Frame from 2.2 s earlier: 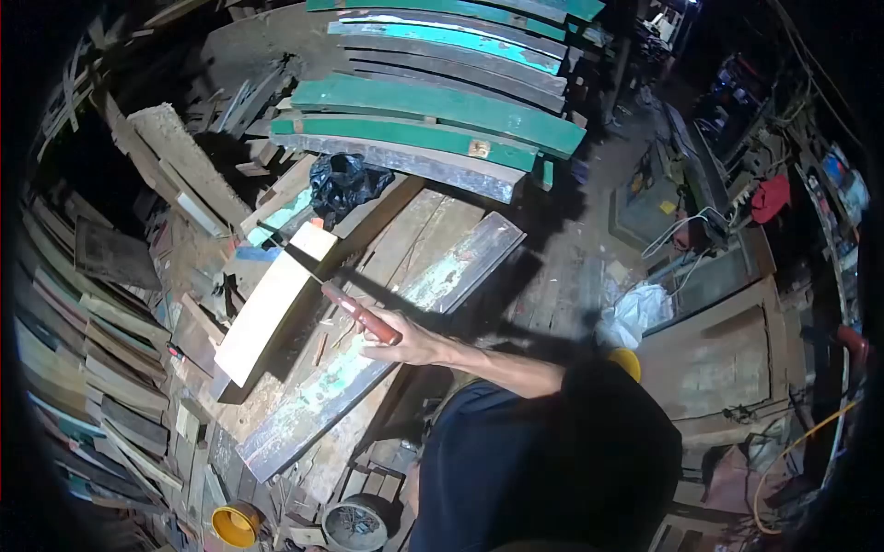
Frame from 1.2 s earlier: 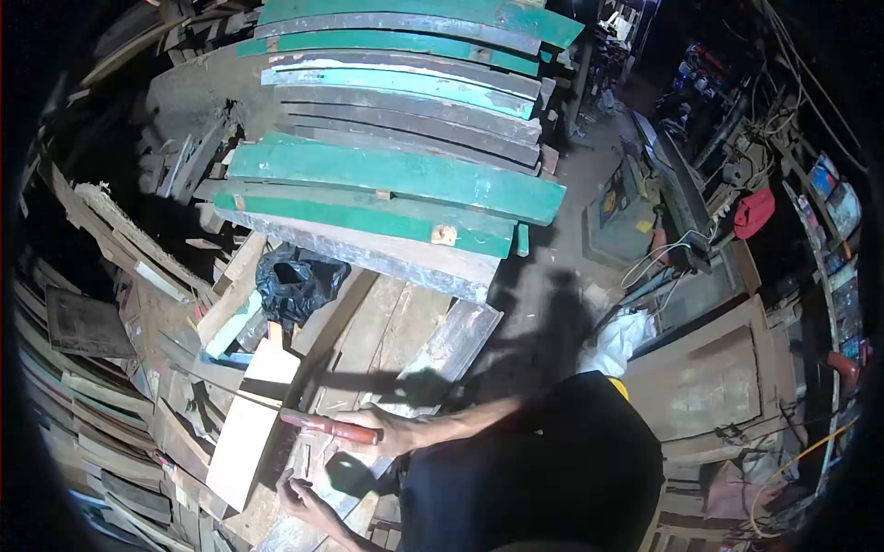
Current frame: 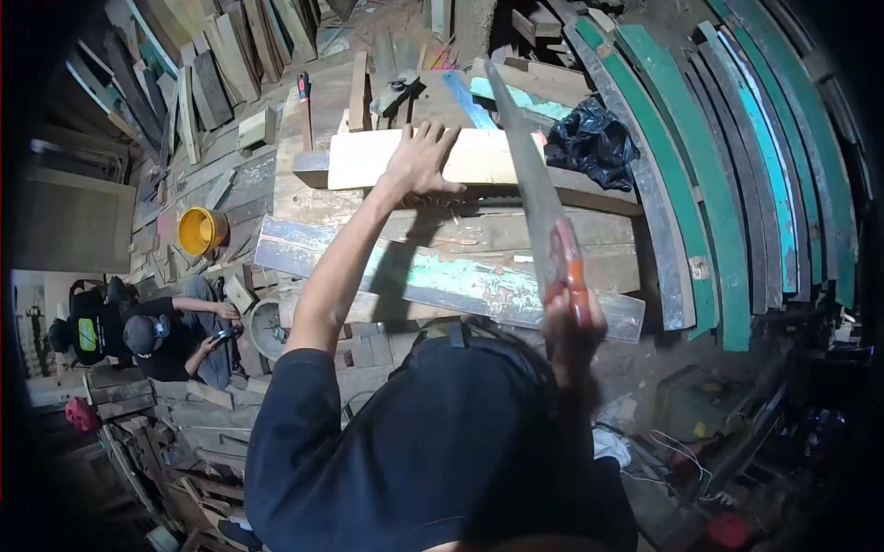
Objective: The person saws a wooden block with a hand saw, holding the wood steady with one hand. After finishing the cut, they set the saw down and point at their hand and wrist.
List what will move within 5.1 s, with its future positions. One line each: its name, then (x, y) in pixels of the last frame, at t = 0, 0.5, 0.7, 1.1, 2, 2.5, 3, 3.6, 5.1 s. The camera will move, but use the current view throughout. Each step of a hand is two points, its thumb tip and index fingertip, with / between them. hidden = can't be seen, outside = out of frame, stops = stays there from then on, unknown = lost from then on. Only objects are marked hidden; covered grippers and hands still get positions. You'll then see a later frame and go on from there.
hand saw with red-brown handle: (544, 214) (523, 221) (517, 222) (510, 190) (528, 196) (538, 200) (544, 202) (543, 200) (534, 135)
left hand: (459, 189)/(456, 126) (457, 190)/(462, 127) (459, 190)/(464, 128) (459, 189)/(465, 127) (462, 188)/(462, 127) (463, 184)/(462, 125) (462, 188)/(465, 128) (461, 186)/(465, 127) (474, 183)/(474, 130)
right hand: (549, 298)/(553, 299) (535, 308)/(535, 316) (527, 314)/(524, 312) (508, 260)/(510, 256) (537, 267)/(537, 269) (551, 257)/(555, 256) (569, 278)/(573, 267) (571, 284)/(575, 281) (541, 203)/(545, 197)

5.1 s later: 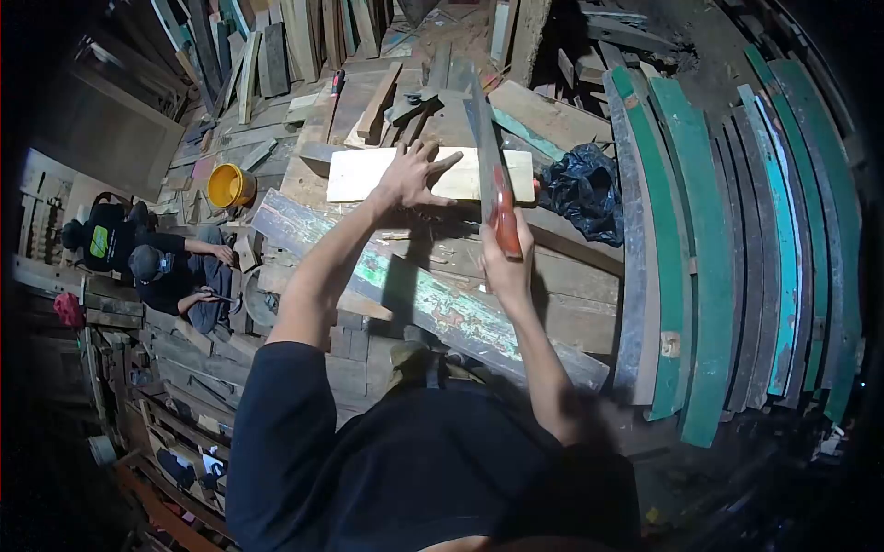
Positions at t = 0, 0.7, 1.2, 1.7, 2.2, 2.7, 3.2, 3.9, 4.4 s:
hand saw with red-brown handle: (492, 163) (474, 172) (471, 207) (462, 248) (468, 255) (479, 247) (484, 207) (488, 242) (487, 192)
left hand: (448, 203)/(460, 153) (446, 206)/(461, 157) (444, 213)/(462, 164) (442, 220)/(462, 170) (441, 222)/(465, 173) (447, 212)/(466, 163) (446, 214)/(466, 164) (446, 221)/(472, 175) (450, 223)/(474, 174)
right hand: (484, 231)/(492, 225) (475, 218)/(484, 217) (471, 257)/(483, 243) (451, 317)/(464, 302) (459, 331)/(471, 309) (463, 328)/(478, 317) (475, 281)/(479, 276) (480, 318)/(488, 308) (473, 258)/(482, 258)

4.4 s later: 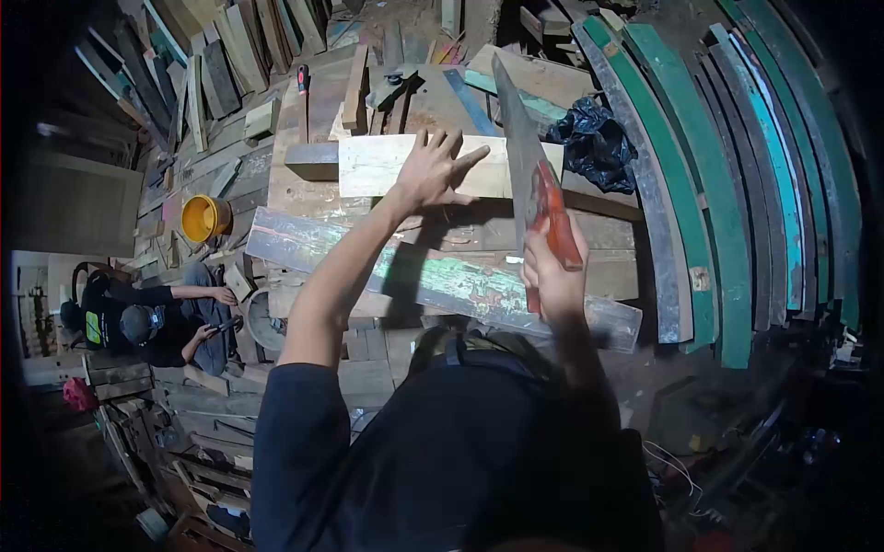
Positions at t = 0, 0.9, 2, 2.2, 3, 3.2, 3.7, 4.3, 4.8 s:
hand saw with red-brown handle: (529, 163) (535, 216) (525, 211) (507, 140) (568, 219) (552, 201) (571, 219) (561, 207) (553, 192)
pale wooden block: (450, 166) (435, 148) (433, 168) (433, 165) (435, 159) (437, 162) (437, 149) stops
left hand: (471, 200)/(487, 145) (435, 136)/(447, 114) (453, 161)/(462, 150) (452, 156)/(462, 141) (455, 149)/(464, 135) (458, 151)/(467, 140) (455, 138)/(465, 127) stops
right hand: (528, 234)/(538, 232) (532, 331)/(551, 319) (543, 303)/(551, 287) (526, 181)/(534, 180) (617, 311)/(609, 289) (590, 278)/(589, 259) (608, 299)/(614, 285) (572, 247)/(579, 237) (578, 275)/(584, 272)

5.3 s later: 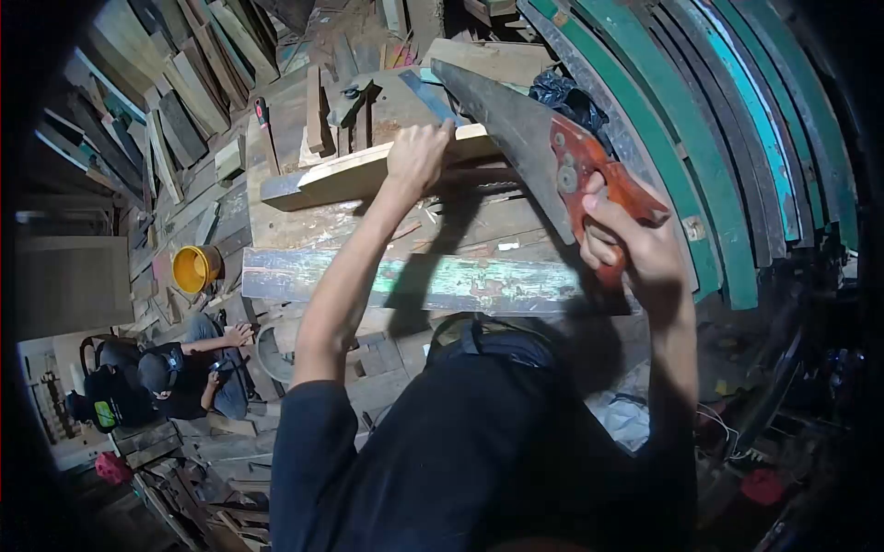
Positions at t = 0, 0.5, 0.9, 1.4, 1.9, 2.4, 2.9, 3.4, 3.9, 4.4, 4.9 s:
hand saw with red-brown handle: (536, 149) (543, 163) (527, 151) (602, 222) (531, 149) (574, 201) (492, 170) (439, 123) (460, 166) (487, 202) (515, 201)
pale wooden block: (414, 159) (421, 162) (426, 161) (424, 154) (434, 157) (432, 162) (366, 163) (354, 164) (376, 175) (383, 169) (388, 160)
left hand: (432, 146)/(441, 127) (445, 151)/(453, 138) (443, 142)/(449, 137) (445, 135)/(450, 129) (449, 139)/(453, 134) (452, 151)/(460, 138) (371, 148)/(378, 135) (369, 138)/(371, 136) (389, 157)/(397, 139) (401, 150)/(404, 142) (396, 145)/(407, 130)
right hand: (594, 201)/(590, 188) (599, 221)/(599, 217) (581, 190)/(580, 190) (694, 304)/(686, 281) (585, 198)/(587, 197) (653, 281)/(661, 285) (578, 253)/(572, 244) (462, 155)/(460, 156) (500, 192)/(501, 191) (554, 272)/(546, 255) (587, 286)/(583, 264)

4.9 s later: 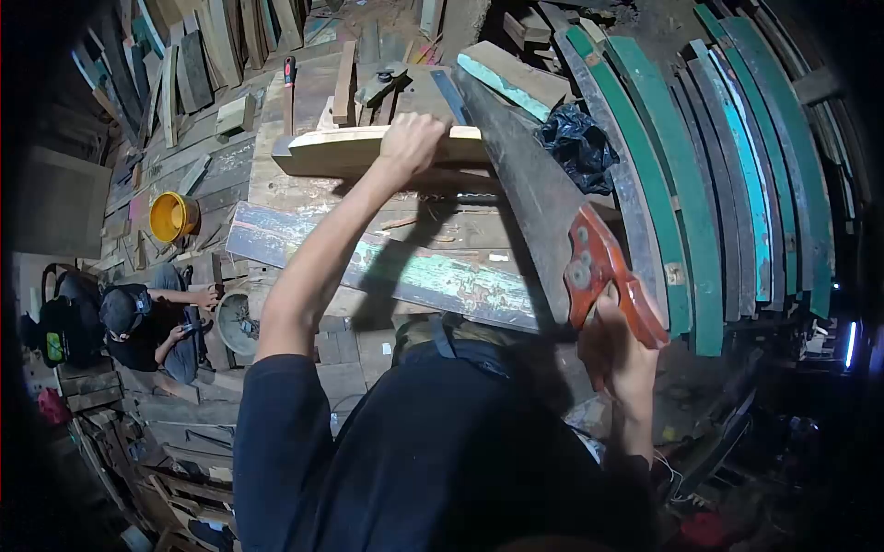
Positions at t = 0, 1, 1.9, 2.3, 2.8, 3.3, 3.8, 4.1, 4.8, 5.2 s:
hand saw with red-brown handle: (547, 207) (517, 144) (562, 179) (554, 149) (510, 159) (516, 200) (532, 207) (525, 146) (595, 177) (537, 132)
pale wooden block: (412, 148) (413, 160) (431, 154) (407, 143) (410, 148) (409, 158) (411, 151) stops
left hand: (423, 135)/(438, 124) (438, 156)/(445, 142) (427, 160)/(437, 147) (403, 130)/(420, 118) (422, 141)/(429, 137) (431, 148)/(433, 140) (431, 141)/(432, 136) (428, 142)/(430, 140) (418, 138)/(422, 123) (417, 140)/(431, 122)
right hand: (599, 293)/(594, 274) (543, 196)/(544, 205) (538, 258)/(545, 253) (527, 209)/(530, 213) (505, 240)/(507, 234) (516, 284)/(519, 274) (555, 284)/(555, 283) (527, 200)/(530, 204) (566, 246)/(566, 258) (516, 178)/(517, 176)

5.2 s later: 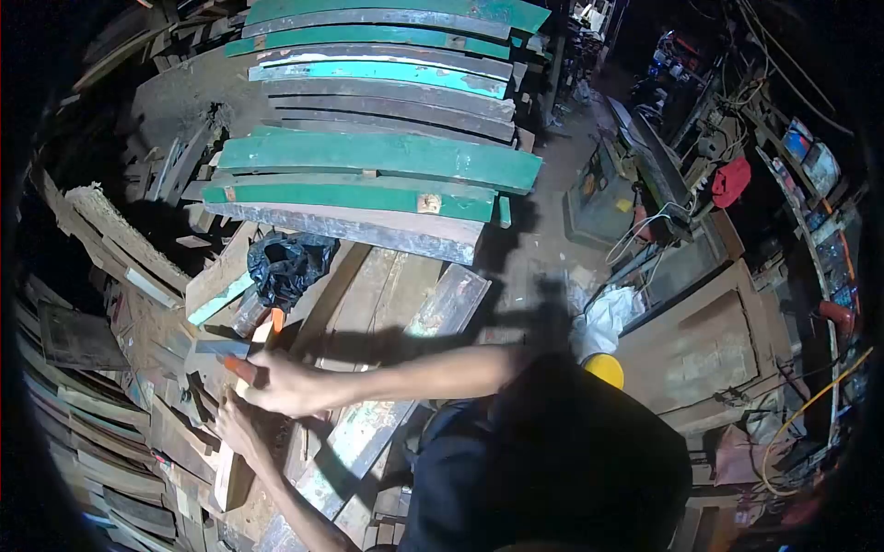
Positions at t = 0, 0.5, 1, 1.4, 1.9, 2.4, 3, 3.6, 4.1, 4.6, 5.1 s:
hand saw with red-brown handle: (221, 359) (221, 359) (221, 343) (239, 385) (238, 388) (250, 386) (241, 372) (241, 379) (229, 373) (237, 379) (241, 376)
pale wooden block: (240, 411) (237, 405) (237, 408) (240, 421) (244, 416) (248, 418) (251, 419) (249, 419) (253, 419) stops
left hand: (237, 407)/(226, 389) (229, 401)/(224, 397) (235, 400)/(226, 391) (237, 404)/(236, 399) (240, 396)/(238, 391) (249, 399)/(243, 393) (255, 401)/(246, 392) (255, 400)/(245, 391) (258, 399)/(252, 399) stops
right hand: (248, 396)/(255, 383) (257, 408)/(275, 389) (241, 372)/(244, 370) (269, 385)/(275, 382) (276, 399)/(269, 389) (296, 391)/(276, 374) (291, 396)/(270, 374) (284, 387)/(287, 382) (259, 375)/(265, 375) (286, 396)/(292, 392) (291, 386)/(294, 383)

